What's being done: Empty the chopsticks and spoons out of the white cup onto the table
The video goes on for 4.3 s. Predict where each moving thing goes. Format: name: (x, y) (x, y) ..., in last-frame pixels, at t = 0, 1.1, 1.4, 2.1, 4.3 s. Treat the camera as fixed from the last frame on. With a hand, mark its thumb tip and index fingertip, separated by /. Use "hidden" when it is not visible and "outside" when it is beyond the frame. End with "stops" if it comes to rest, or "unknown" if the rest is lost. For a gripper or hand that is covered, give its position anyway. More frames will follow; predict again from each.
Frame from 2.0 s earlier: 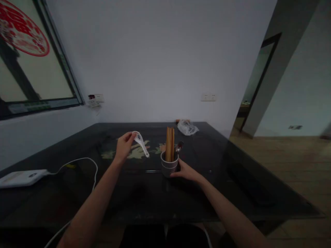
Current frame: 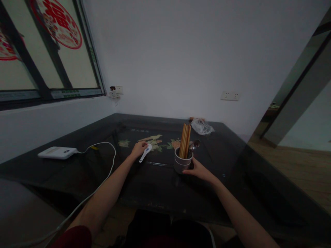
bundle of wooden chopsticks: (185, 143) (185, 143) (185, 143) (185, 142) (156, 144)
left hand: (148, 146)/(148, 146) (145, 141)/(146, 142) (160, 137)/(161, 137) (187, 145)/(187, 144) (156, 148)/(157, 145)

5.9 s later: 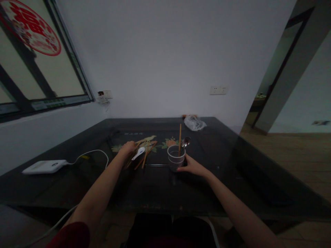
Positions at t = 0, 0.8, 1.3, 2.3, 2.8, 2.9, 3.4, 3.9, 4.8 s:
metal spoons with one chopstick: (183, 144) (183, 144) (183, 144) (183, 144) (184, 143) (185, 142) (183, 143) (180, 140) (132, 139)

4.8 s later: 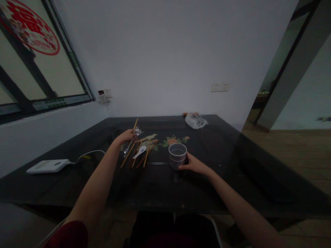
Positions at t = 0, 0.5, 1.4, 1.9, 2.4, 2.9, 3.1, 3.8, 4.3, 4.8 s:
metal spoons with one chopstick: (133, 138) (134, 144) (133, 146) (131, 147) (130, 148) (133, 147) (134, 148) stops
left hand: (139, 135)/(138, 136) (137, 146)/(138, 147) (135, 145)/(134, 147) (134, 144)/(132, 144) (132, 146)/(129, 146) (135, 147)/(133, 146) (136, 148)/(134, 146) (134, 145)/(132, 144) (169, 161)/(173, 150) (180, 167)/(176, 148)

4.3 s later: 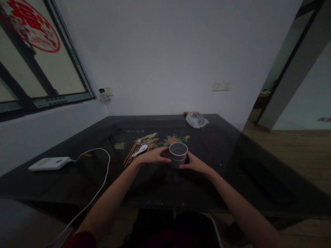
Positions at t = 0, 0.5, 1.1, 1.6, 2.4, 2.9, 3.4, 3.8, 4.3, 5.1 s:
white cup: (178, 156) (178, 155) (144, 130) (134, 135) (121, 141) stops
left hand: (170, 161)/(174, 150) (181, 167)/(177, 148) (153, 141)/(146, 130) unknown
right hand: (179, 169)/(178, 149) (179, 170)/(178, 150) (179, 167)/(177, 153) (181, 158)/(180, 158) (181, 158)/(180, 159) (182, 158)/(180, 159) (182, 158)/(180, 159) (182, 158)/(180, 159) (182, 158)/(180, 159) (185, 156)/(183, 158)

